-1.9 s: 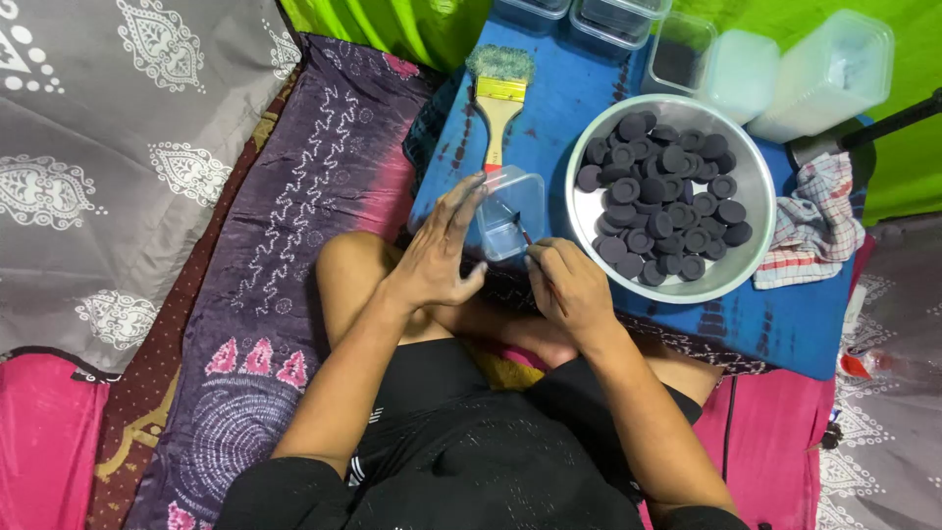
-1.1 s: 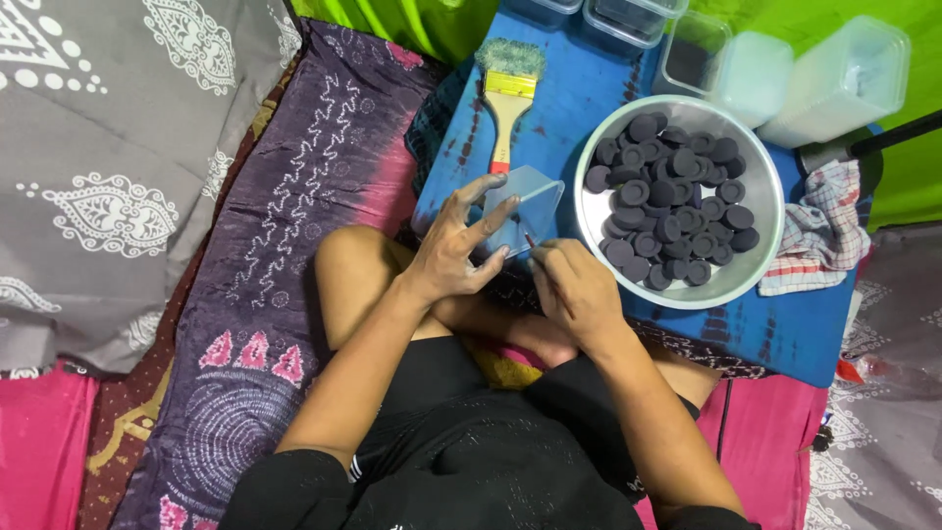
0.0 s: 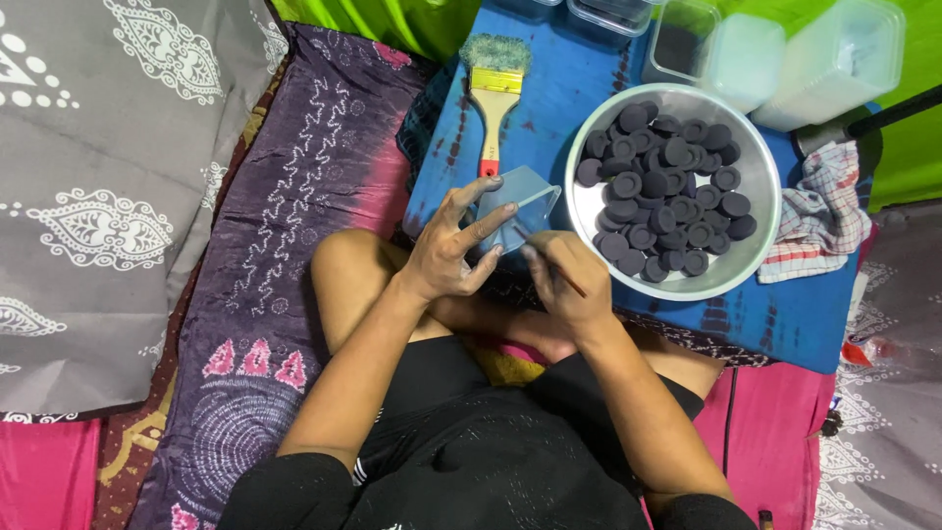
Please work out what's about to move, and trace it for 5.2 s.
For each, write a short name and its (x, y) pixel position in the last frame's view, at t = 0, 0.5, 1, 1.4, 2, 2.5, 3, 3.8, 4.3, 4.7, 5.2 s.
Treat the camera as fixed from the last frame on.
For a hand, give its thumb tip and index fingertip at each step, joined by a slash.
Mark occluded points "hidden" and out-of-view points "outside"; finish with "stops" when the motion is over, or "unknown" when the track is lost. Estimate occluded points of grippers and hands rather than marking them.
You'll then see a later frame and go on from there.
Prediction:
thin brown-handled paintbrush: (549, 261) (542, 275) (554, 284) (552, 285) (574, 291) (571, 287) (570, 302) (575, 302) (537, 295) (564, 289) (560, 281)
right hand: (524, 246)/(526, 248) (518, 257)/(517, 260) (523, 265)/(523, 261) (527, 269)/(524, 261) (545, 268)/(541, 260) (547, 265)/(541, 263) (545, 278)/(541, 274) (553, 291)/(551, 281) (529, 300)/(528, 290) (553, 281)/(552, 274) (550, 269)/(544, 259)

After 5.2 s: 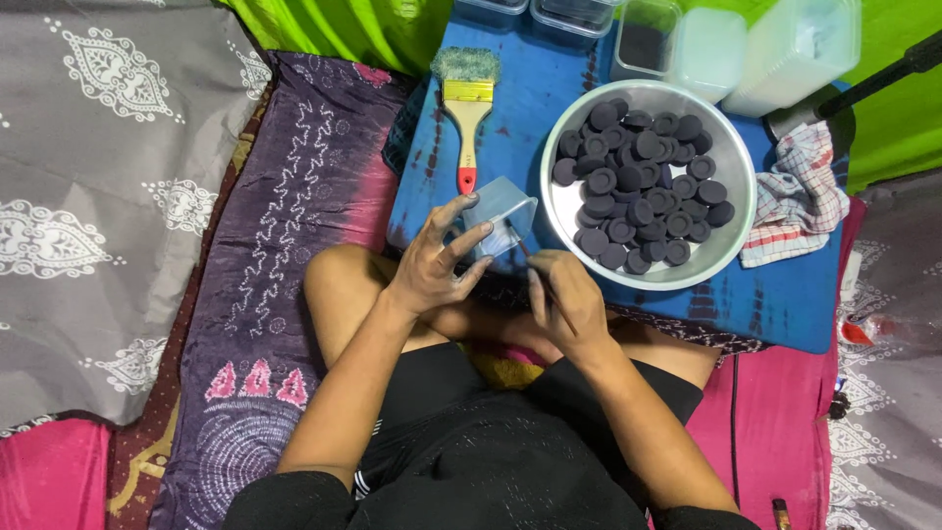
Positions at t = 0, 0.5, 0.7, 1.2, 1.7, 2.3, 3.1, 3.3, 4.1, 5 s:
empty clear plastic container: (497, 218) (497, 219) (497, 218) (497, 218) (498, 216) (500, 216) (494, 217) (490, 219) (489, 223) (536, 147)
thin brown-handled paintbrush: (540, 280) (539, 272) (531, 289) (534, 287) (531, 272) (551, 269) (555, 287) (521, 294) (527, 293) (702, 222)
left hand: (489, 254)/(494, 226) (491, 259)/(495, 227) (490, 256)/(495, 226) (488, 256)/(494, 224) (489, 255)/(497, 222) (489, 254)/(501, 224) (485, 252)/(481, 222) (482, 256)/(470, 224) (479, 255)/(472, 221) (508, 173)/(488, 121)
right hand: (529, 269)/(523, 260) (522, 262)/(519, 251) (509, 274)/(505, 263) (511, 278)/(507, 266) (524, 277)/(522, 270) (544, 274)/(542, 265) (534, 270)/(531, 257) (501, 284)/(499, 278) (509, 288)/(505, 281) (672, 205)/(656, 200)

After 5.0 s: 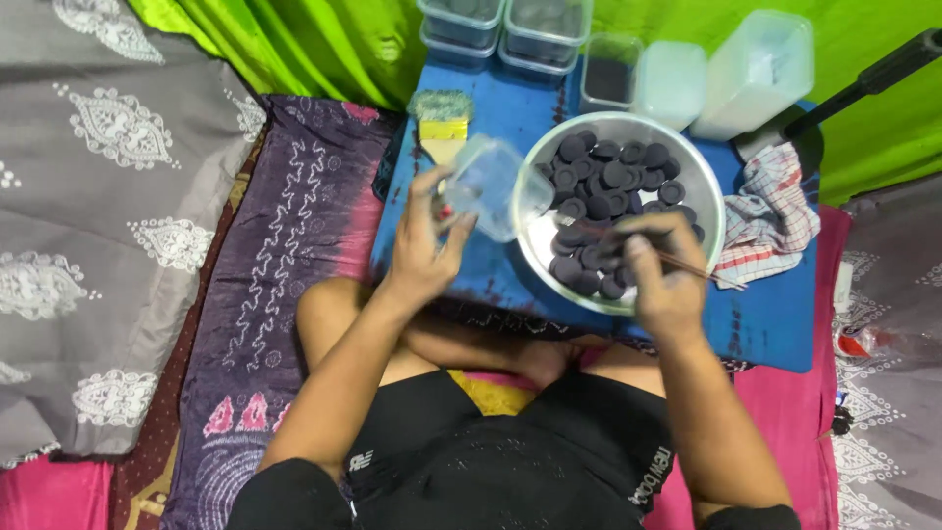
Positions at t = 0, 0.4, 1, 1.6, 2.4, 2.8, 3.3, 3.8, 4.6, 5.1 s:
empty clear plastic container: (497, 188) outside (627, 26) (629, 35) (629, 39) (634, 45) (636, 48) (632, 46) stops
thin brown-handled paintbrush: (658, 255) (709, 91) (666, 83) (664, 93) (657, 98) (677, 96) (667, 92) (674, 95) (673, 99) (689, 86)
left hand: (473, 213)/(450, 167) (583, 37)/outside (599, 70)/(601, 8) (597, 73)/(611, 21) (593, 77)/(612, 24) (597, 83)/(614, 27) (599, 87)/(614, 30) (584, 87)/(612, 30) (592, 82)/(606, 25) (591, 82)/(607, 28)
right hand: (628, 240)/(614, 235) (716, 87)/(697, 80) (666, 91)/(659, 77) (661, 94)/(653, 86) (657, 101)/(649, 96) (675, 91)/(663, 85) (664, 94)/(655, 87) (668, 92)/(660, 86) (676, 95)/(664, 98) (686, 88)/(676, 84)

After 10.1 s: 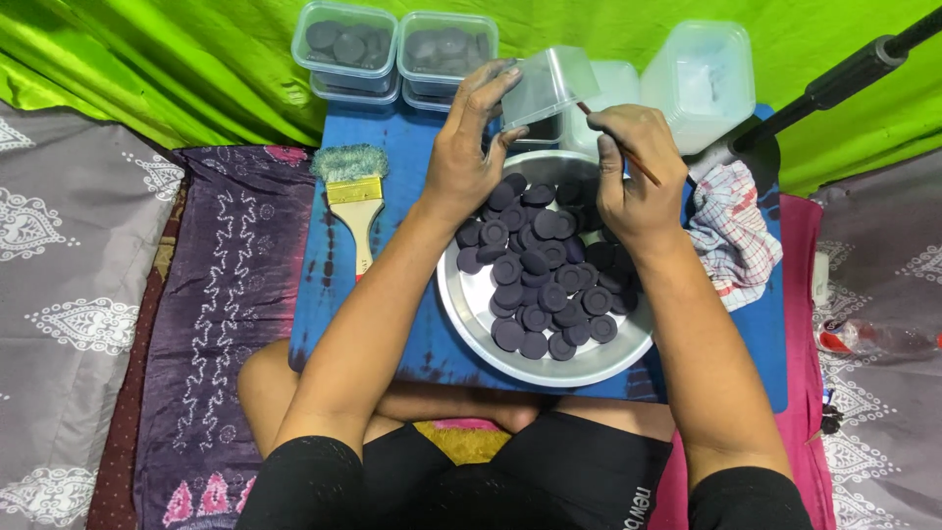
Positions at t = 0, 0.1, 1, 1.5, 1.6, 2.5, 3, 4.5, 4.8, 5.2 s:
empty clear plastic container: (548, 85) (548, 87) (538, 76) (547, 87) (544, 80) (517, 104) (369, 364) (523, 379) (496, 343) (469, 287)
thin brown-handled paintbrush: (614, 137) (604, 144) (631, 136) (621, 154) (630, 164) (618, 290) (593, 312) (593, 312) (593, 312) (619, 292)
red and white checked cloth: (733, 234) (733, 234) (733, 234) (733, 234) (733, 234) (733, 234) (733, 234) (817, 395) (697, 390) (663, 374)
metal bowl of black discs: (553, 268) (553, 268) (553, 268) (553, 268) (553, 268) (553, 268) (553, 268) (553, 268) (553, 268) (586, 269)
left hand: (505, 131)/(514, 79) (509, 129)/(516, 78) (517, 115)/(481, 56) (528, 136)/(504, 69) (524, 127)/(496, 63) (478, 134)/(463, 63) (299, 371)/(372, 313) (487, 371)/(508, 307) (467, 347)/(477, 280) (450, 285)/(443, 244)
right hand: (606, 135)/(593, 123) (606, 137)/(593, 140) (637, 135)/(621, 131) (613, 142)/(602, 155) (633, 150)/(621, 162) (624, 320)/(610, 287) (800, 281)/(799, 271) outside (819, 368)/(817, 359) (710, 311)/(702, 301)

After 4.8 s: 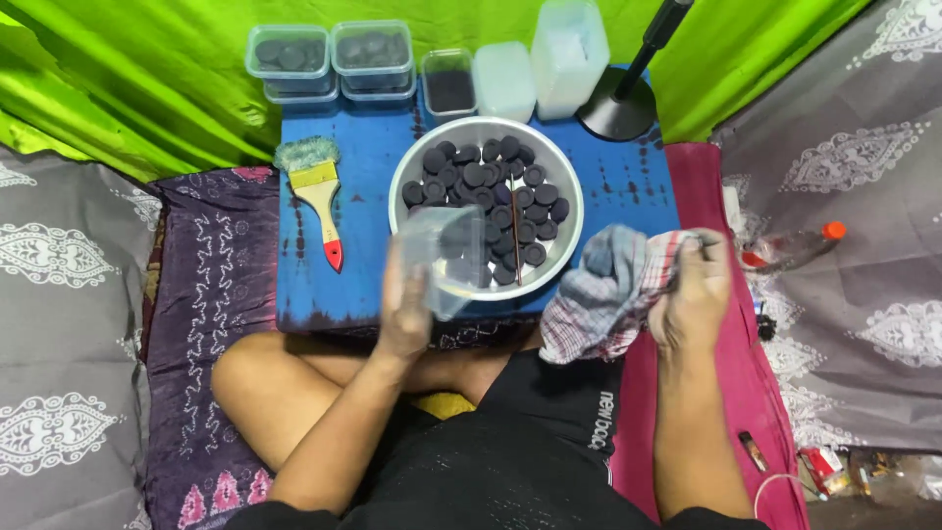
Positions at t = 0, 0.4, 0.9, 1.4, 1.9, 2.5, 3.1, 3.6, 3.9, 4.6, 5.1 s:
empty clear plastic container: (440, 259) (420, 235) (455, 228) (368, 257) (368, 256) (377, 257) stops
thin brown-handled paintbrush: (514, 227) (542, 222) (618, 226) stops
red and white checked cloth: (618, 291) (599, 294) (660, 297) (445, 298) (455, 306) (453, 302) (442, 306) (446, 295) (450, 302) (449, 298) (457, 309)
metal bowl of black discs: (486, 208) (513, 208) (591, 204) stops
left hand: (416, 261)/(418, 215) (402, 231)/(395, 206) (435, 224)/(436, 198) (352, 250)/(349, 223) (373, 275)/(360, 232) stops
right hand: (688, 241)/(686, 235) (616, 226)/(612, 222) (696, 258)/(703, 255) (405, 286)/(401, 257) (399, 270)/(391, 262) (403, 315)/(392, 296) (397, 281)/(385, 274) (406, 316)/(385, 296) (416, 332)/(386, 298) (431, 314)/(406, 280) (412, 331)/(388, 306)

